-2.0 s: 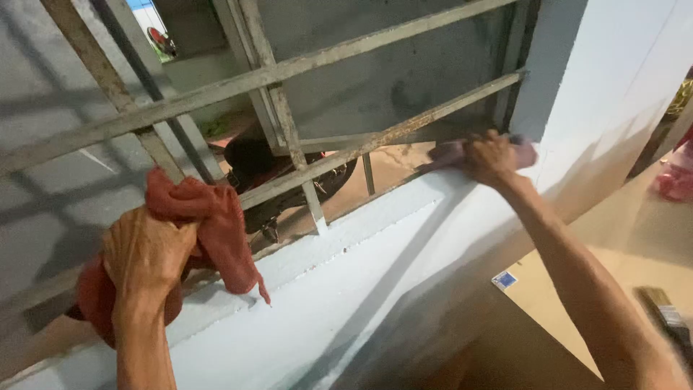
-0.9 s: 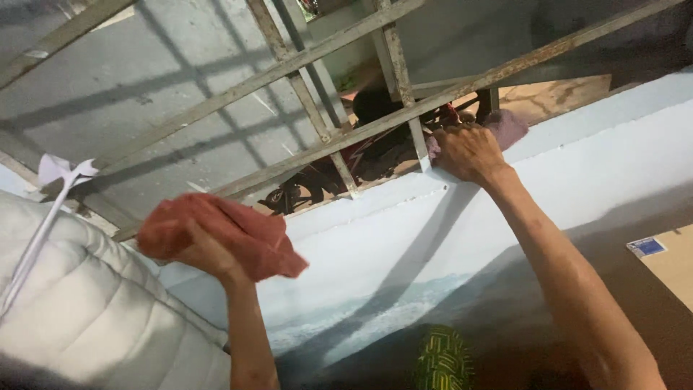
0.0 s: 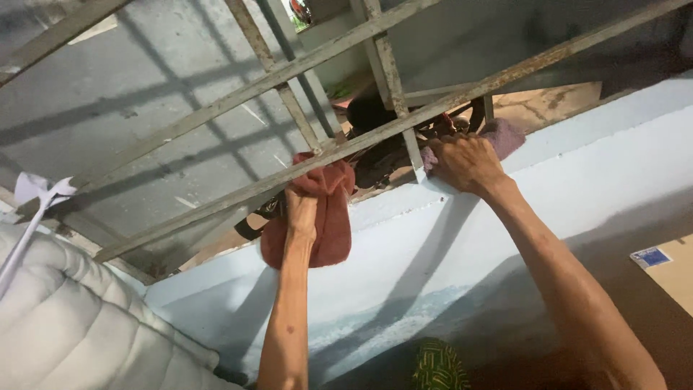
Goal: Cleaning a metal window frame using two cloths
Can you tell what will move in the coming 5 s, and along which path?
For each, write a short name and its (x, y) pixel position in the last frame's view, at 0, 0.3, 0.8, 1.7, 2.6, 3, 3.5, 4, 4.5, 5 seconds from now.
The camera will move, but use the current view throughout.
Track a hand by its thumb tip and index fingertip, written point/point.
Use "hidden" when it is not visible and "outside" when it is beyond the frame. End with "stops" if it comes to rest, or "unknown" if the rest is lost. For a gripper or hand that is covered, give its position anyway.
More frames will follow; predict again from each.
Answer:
rust-red cloth: (325, 211) (327, 220) (325, 228) (262, 245) (206, 271) (312, 223) (336, 207) (336, 215) (237, 237) (242, 242)
left hand: (323, 177)/(311, 158) (325, 201)/(321, 179) (331, 224)/(330, 224) (294, 232)/(292, 223) (235, 253)/(230, 246) (327, 198)/(318, 187) (354, 191)/(341, 175) (356, 206)/(339, 187) (226, 256)/(222, 240) (272, 245)/(264, 238)
right hand: (438, 159)/(442, 160) (435, 166)/(440, 159) (439, 165)/(438, 155) (435, 159)/(446, 162) (441, 157)/(448, 161) (454, 159)/(456, 163) (441, 162)/(448, 158) (441, 167)/(450, 157) (436, 165)/(449, 152) (441, 161)/(445, 153)

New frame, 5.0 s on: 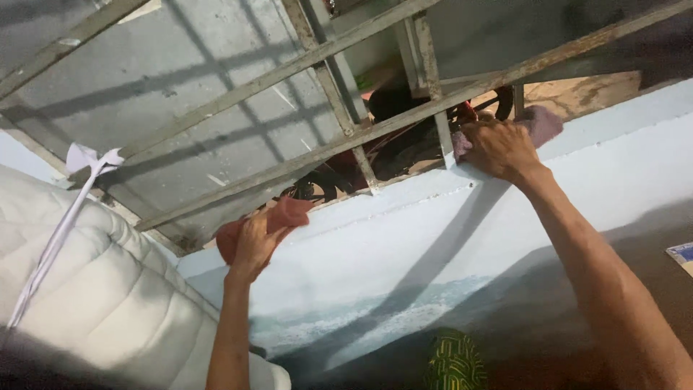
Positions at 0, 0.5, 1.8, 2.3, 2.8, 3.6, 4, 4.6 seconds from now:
rust-red cloth: (265, 222) (228, 229) (290, 213) stops
purple cloth: (518, 131) (515, 131) (462, 132) (486, 116) (455, 132) (454, 134) (451, 138) (459, 143)
left hand: (294, 225)/(286, 220) (236, 240)/(222, 234) (314, 206)/(311, 207) (310, 203)/(310, 205) (311, 204)/(311, 205) (312, 205)/(312, 207) (312, 204)/(314, 206) (307, 205)/(307, 210)
right hand: (464, 148)/(468, 141) (459, 150)/(475, 147) (438, 134)/(435, 140) (483, 109)/(473, 106) (423, 129)/(430, 120) (425, 130)/(426, 124) (423, 140)/(428, 136) (446, 164)/(452, 146)

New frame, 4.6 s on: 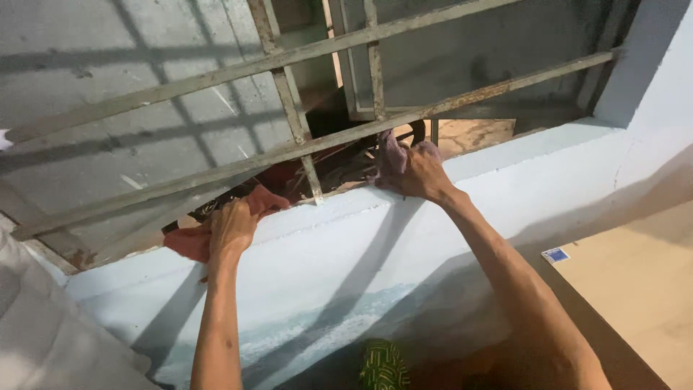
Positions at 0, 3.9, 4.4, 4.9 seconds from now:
purple cloth: (396, 163) (436, 182) stops

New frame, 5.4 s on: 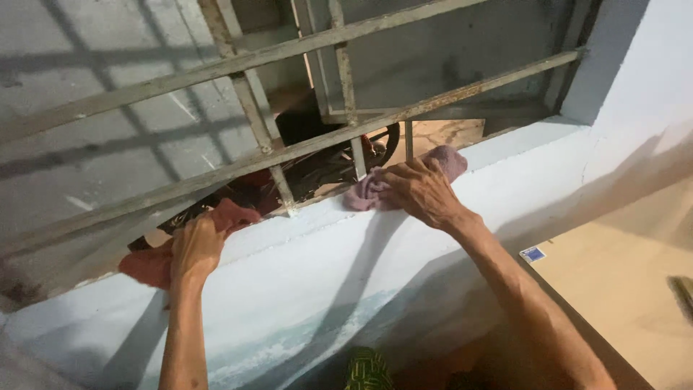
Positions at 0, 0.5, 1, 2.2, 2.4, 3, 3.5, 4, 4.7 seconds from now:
rust-red cloth: (189, 244) (190, 249) (192, 239) (193, 240) (191, 243) (186, 251) (187, 244) (203, 218) (280, 206)
purple cloth: (406, 180) (534, 136) (345, 163) (443, 135) (424, 160) (554, 134) (353, 158) (428, 160) (427, 161)
left hand: (223, 227)/(220, 225) (219, 228)/(216, 237) (222, 222)/(222, 231) (228, 225)/(229, 231) (232, 222)/(228, 226) (224, 235)/(219, 229) (218, 224)/(219, 226) (212, 209)/(212, 217) (275, 200)/(266, 193)
right hand: (385, 197)/(382, 180) (499, 138)/(513, 130) (369, 148)/(358, 149) (381, 168)/(377, 152) (375, 179)/(379, 174) (512, 140)/(521, 123) (354, 170)/(361, 163) (375, 175)/(384, 167) (377, 175)/(381, 164)

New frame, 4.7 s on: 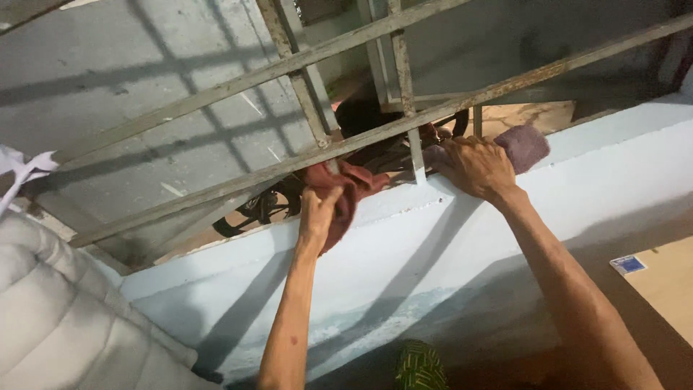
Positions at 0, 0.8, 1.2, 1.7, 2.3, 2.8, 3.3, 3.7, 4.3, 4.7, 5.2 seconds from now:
rust-red cloth: (340, 197) (343, 196) (254, 227) (246, 221) (247, 224) (246, 225) (250, 223) (252, 222) (253, 221) (252, 221) (235, 205)
purple cloth: (500, 152) (499, 151) (500, 153) (501, 153) (500, 152) (496, 153) (470, 149) (412, 94) (413, 84) (420, 119) (427, 114)
left hand: (335, 192)/(327, 185) (352, 206)/(339, 187) (270, 237)/(279, 229) (253, 224)/(237, 230) (250, 225)/(234, 231) (249, 228)/(236, 231) (248, 230)/(241, 237) (250, 227)/(244, 237) (247, 228)/(244, 234) (253, 226)/(240, 231) (188, 193)/(181, 184)
right hand: (441, 167)/(445, 155) (438, 164)/(447, 153) (441, 163)/(447, 153) (442, 160)/(457, 153) (448, 166)/(449, 148) (433, 157)/(442, 144) (453, 160)/(456, 156) (409, 59)/(410, 69) (401, 49)/(412, 62) (398, 101)/(421, 109) (404, 103)/(418, 92)

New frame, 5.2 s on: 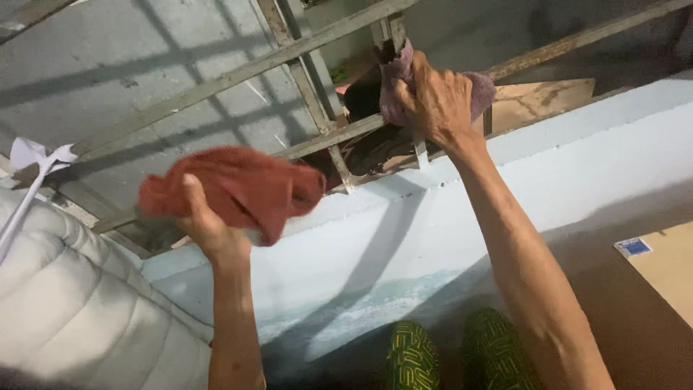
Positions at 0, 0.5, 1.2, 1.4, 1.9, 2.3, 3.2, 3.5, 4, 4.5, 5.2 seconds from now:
rust-red cloth: (238, 190) (314, 125) (314, 159) (318, 156) (320, 152) (318, 151) (326, 148) (327, 148) (328, 160) (326, 159) (287, 164)
left hand: (192, 179)/(186, 170) (295, 77)/(284, 96) (332, 125)/(318, 127) (328, 124)/(307, 134) (323, 123)/(311, 142) (318, 121)/(303, 128) (325, 118)/(306, 144) (325, 121)/(308, 146) (325, 129)/(303, 120) (326, 136)/(302, 116) (265, 130)/(246, 127)

